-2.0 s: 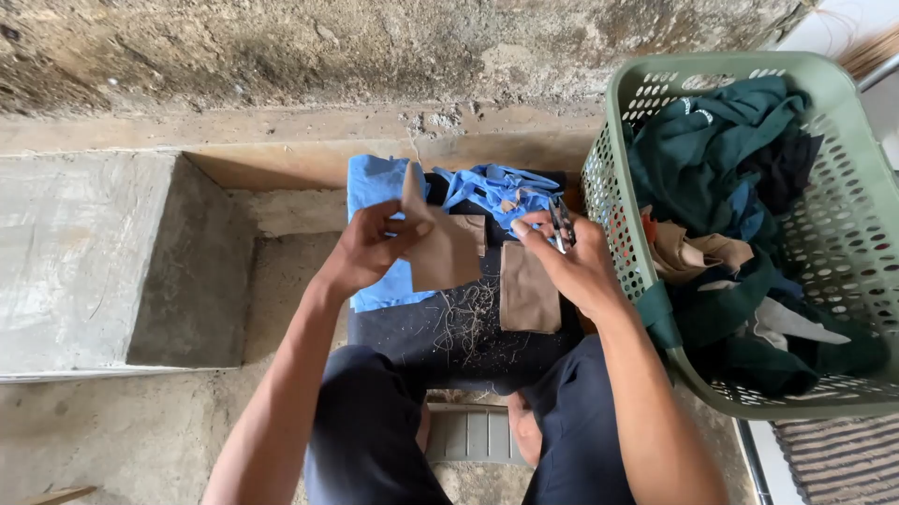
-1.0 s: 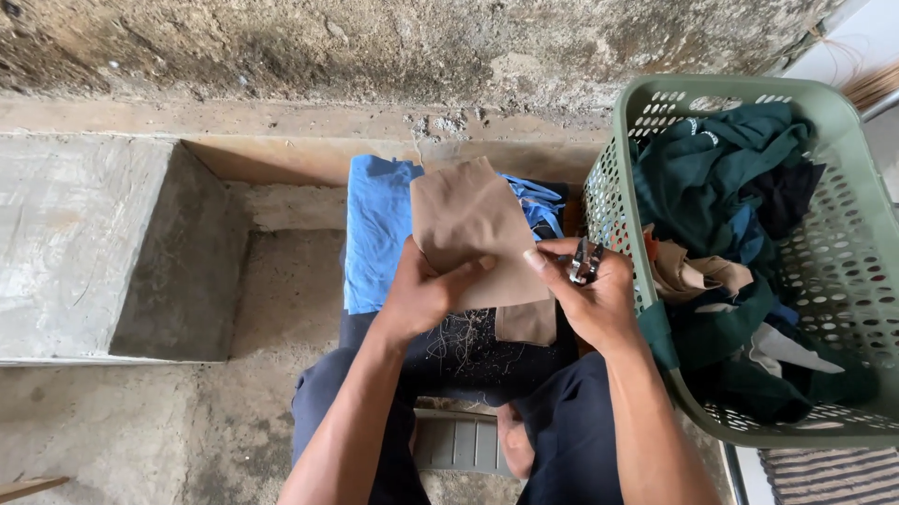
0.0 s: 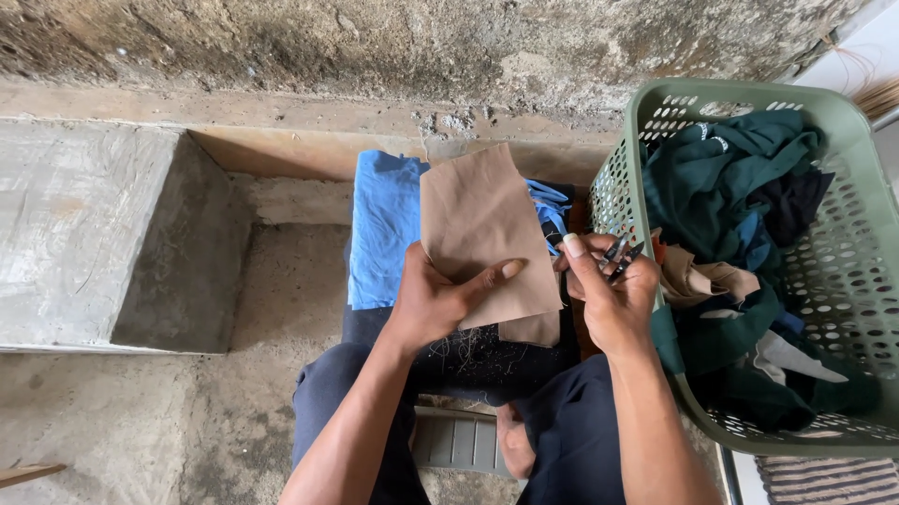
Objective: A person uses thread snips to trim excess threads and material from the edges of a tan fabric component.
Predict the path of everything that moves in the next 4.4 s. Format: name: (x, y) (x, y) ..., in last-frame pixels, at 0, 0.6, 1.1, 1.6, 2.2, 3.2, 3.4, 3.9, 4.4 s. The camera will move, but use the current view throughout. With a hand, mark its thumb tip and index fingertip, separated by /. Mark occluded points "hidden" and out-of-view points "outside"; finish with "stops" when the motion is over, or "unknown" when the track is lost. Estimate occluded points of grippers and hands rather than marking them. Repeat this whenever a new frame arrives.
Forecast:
tan fabric piece: (485, 236) (489, 239) (440, 220) (445, 224) (456, 226) (459, 231) (457, 230) (464, 234) (464, 243)
black thread snips: (618, 258) (616, 258) (626, 254) (583, 273) (596, 268) (588, 274) (589, 273) (596, 273) (581, 278)
left hand: (497, 268)/(496, 262) (501, 268)/(498, 262) (474, 259)/(468, 255) (474, 261)/(466, 259) (474, 262)/(464, 262) (471, 260)/(459, 264) (471, 261)/(459, 266) (472, 259)/(459, 267) (475, 261)/(461, 291)
right hand: (568, 242)/(560, 248) (565, 246)/(563, 248) (572, 240)/(566, 251) (532, 277)/(527, 278) (547, 265)/(542, 277) (540, 272)/(538, 287) (540, 270)/(537, 288) (548, 267)/(543, 281) (534, 275)/(528, 281)

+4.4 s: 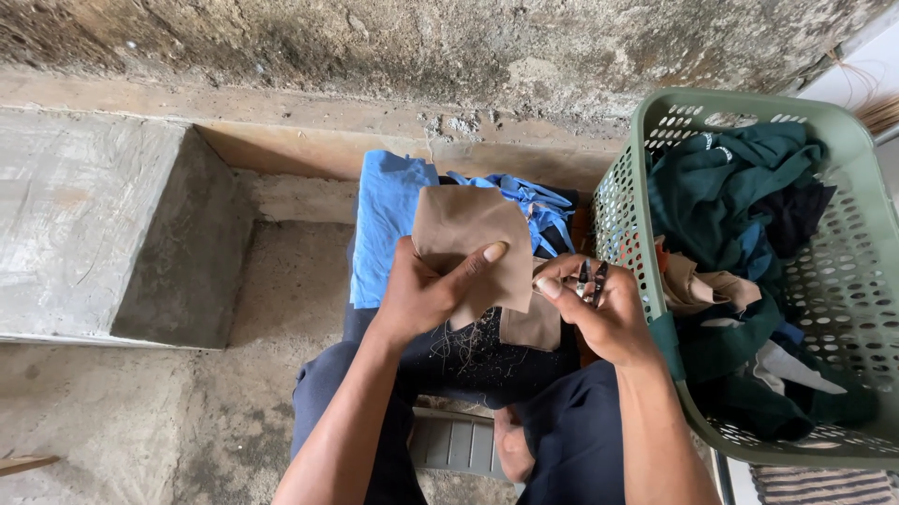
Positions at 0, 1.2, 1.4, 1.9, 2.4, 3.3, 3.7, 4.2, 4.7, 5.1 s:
tan fabric piece: (475, 244) (480, 236) (487, 228) (498, 232) (491, 271) (486, 251) (469, 239) (443, 208) (464, 219) (453, 214)
black thread snips: (590, 282) (587, 283) (626, 268) (627, 257) (593, 289) (646, 260) (691, 258) (564, 289) (590, 279) (589, 278)
left hand: (485, 262)/(470, 292) (524, 288)/(513, 259) (520, 291)/(504, 238) (523, 310)/(513, 251) (506, 303)/(501, 276) (504, 277)/(491, 238) (485, 272)/(475, 241) (483, 248)/(452, 214) (508, 269)/(472, 207) (500, 260)/(460, 205)
right hand: (543, 278)/(537, 283) (539, 263)/(533, 281) (582, 251)/(569, 260) (594, 257)/(579, 228) (540, 278)/(536, 289) (594, 244)/(588, 248) (648, 226)/(643, 230) (511, 292)/(508, 279) (527, 291)/(534, 267) (533, 282)/(532, 260)

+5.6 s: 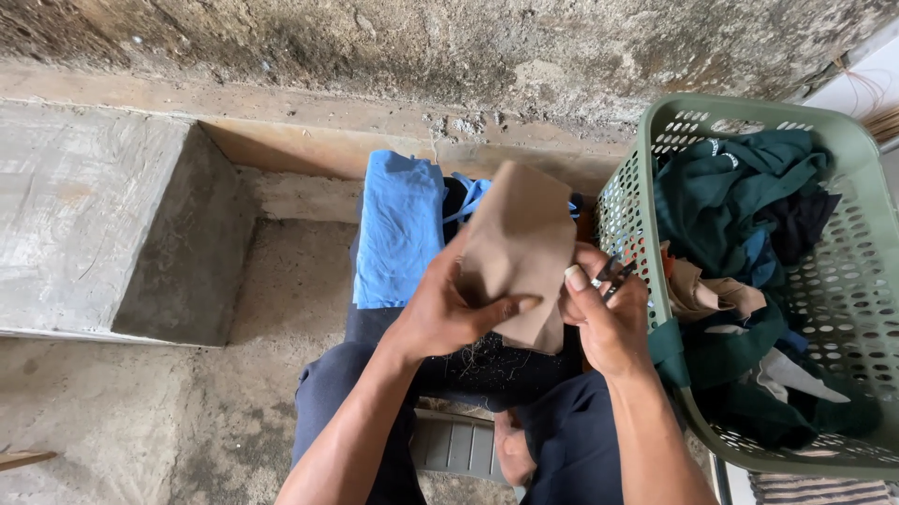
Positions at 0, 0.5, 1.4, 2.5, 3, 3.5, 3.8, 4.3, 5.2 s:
tan fabric piece: (518, 251) (532, 255) (508, 270) (477, 244) (479, 250) (490, 261) (492, 269) (485, 257) (474, 277)
black thread snips: (611, 278) (625, 286) (614, 280) (633, 329) (655, 360) (656, 335) (639, 337) (655, 339) (629, 332)
left hand: (532, 307)/(527, 237) (521, 284)/(514, 220) (511, 287)/(520, 273) (527, 286)/(508, 245) (534, 313)/(503, 249) (494, 346)/(474, 248) (505, 309)/(499, 224) (518, 290)/(505, 256) (539, 306)/(536, 293)
right hand: (568, 272)/(550, 251) (565, 272)/(562, 271) (560, 273)/(562, 268) (573, 313)/(569, 301) (586, 332)/(586, 325) (569, 310)/(578, 312) (560, 313)/(573, 321) (580, 313)/(587, 314) (667, 311)/(598, 278)

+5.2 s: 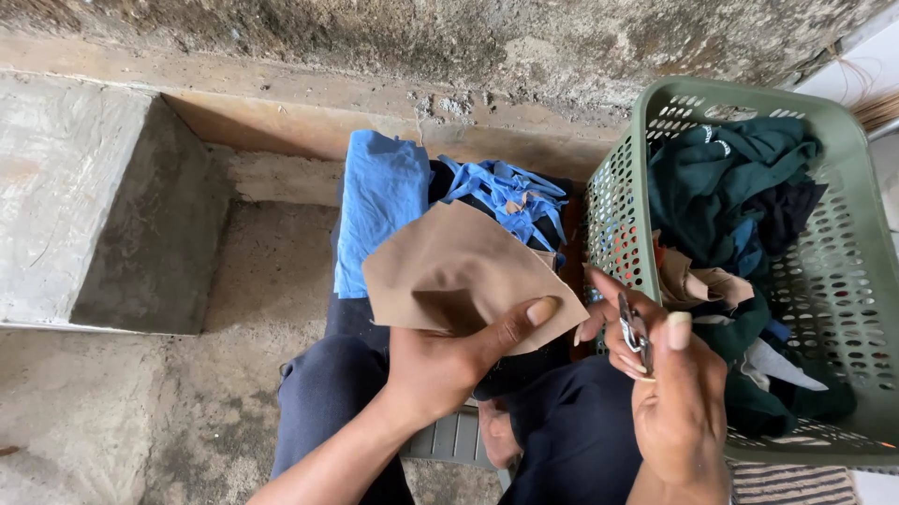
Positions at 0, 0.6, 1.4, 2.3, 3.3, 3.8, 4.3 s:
black thread snips: (635, 335) (601, 336) (596, 336) (594, 335) hidden hidden hidden
left hand: (543, 310)/(539, 295) (543, 328)/(535, 285) (543, 324)/(538, 289) (547, 319)/(542, 293) (551, 325)/(541, 294) (559, 325)/(545, 335) (563, 327)/(524, 379)
right hand: (680, 316)/(600, 275) (618, 338)/(591, 306) (609, 324)/(590, 372) (607, 323)/(595, 377) (606, 323)/(599, 378) (609, 321)/(600, 383) (607, 322)/(606, 385)

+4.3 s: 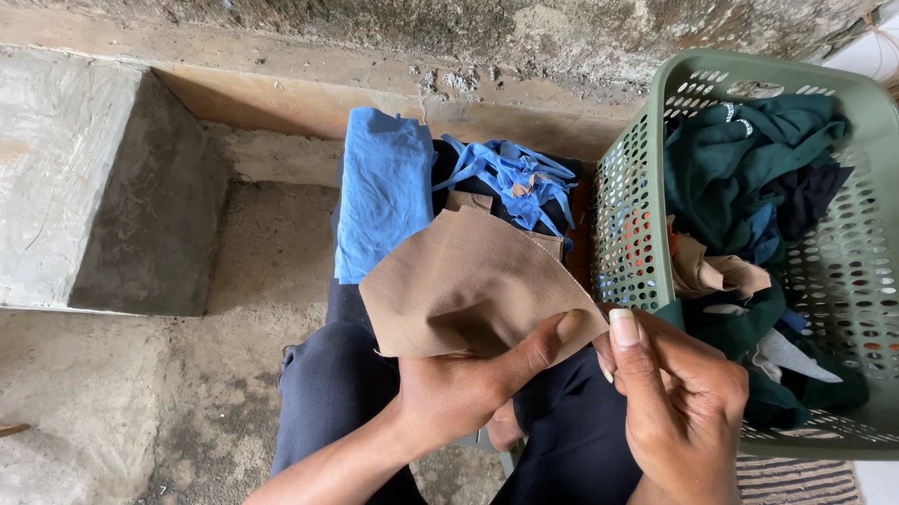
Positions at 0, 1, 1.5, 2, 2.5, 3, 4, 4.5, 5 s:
tan fabric piece: (478, 285) (482, 288) (484, 289) (484, 289) (483, 290) (487, 288) (484, 261) stops
black thread snips: hidden hidden hidden hidden hidden (612, 320) (643, 330) (616, 334) (615, 328)
left hand: (575, 324)/(531, 379) (579, 327)/(574, 329) (579, 336)/(539, 389) (576, 333)/(558, 361) (581, 335)/(559, 366) (578, 331)/(571, 333) (549, 306)/(515, 250) (558, 317)/(531, 257) (554, 317)/(529, 312)
right hand: (624, 320)/(620, 387) (628, 320)/(620, 383) (627, 320)/(631, 388) (626, 321)/(612, 374) (623, 320)/(621, 382) (640, 319)/(612, 366) (620, 303)/(588, 292) (628, 338)/(611, 381) (632, 330)/(592, 311)

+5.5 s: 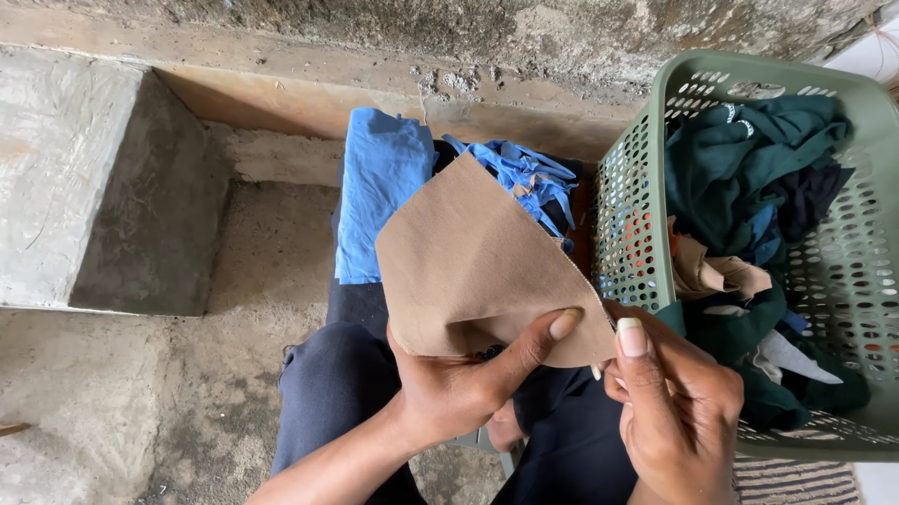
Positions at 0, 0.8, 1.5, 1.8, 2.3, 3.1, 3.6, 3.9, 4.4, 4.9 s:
tan fabric piece: (483, 269) (484, 270) (486, 271) (487, 272) (488, 273) (494, 277) (499, 280) stops
left hand: (553, 317)/(525, 330) (556, 314)/(509, 368) (558, 313)/(526, 335) (556, 316)/(515, 354) (558, 318)/(533, 337) (563, 322)/(533, 325) (576, 327)/(511, 385) (574, 324)/(514, 382) (579, 331)/(523, 386) (584, 338)/(529, 390)
right hand: (632, 330)/(591, 321) (634, 328)/(595, 336) (637, 326)/(600, 353) (637, 327)/(608, 365) (638, 330)/(604, 342) (641, 327)/(606, 356) (645, 327)/(603, 342) (643, 328)/(608, 358) (643, 328)/(635, 395) (644, 328)/(632, 385)

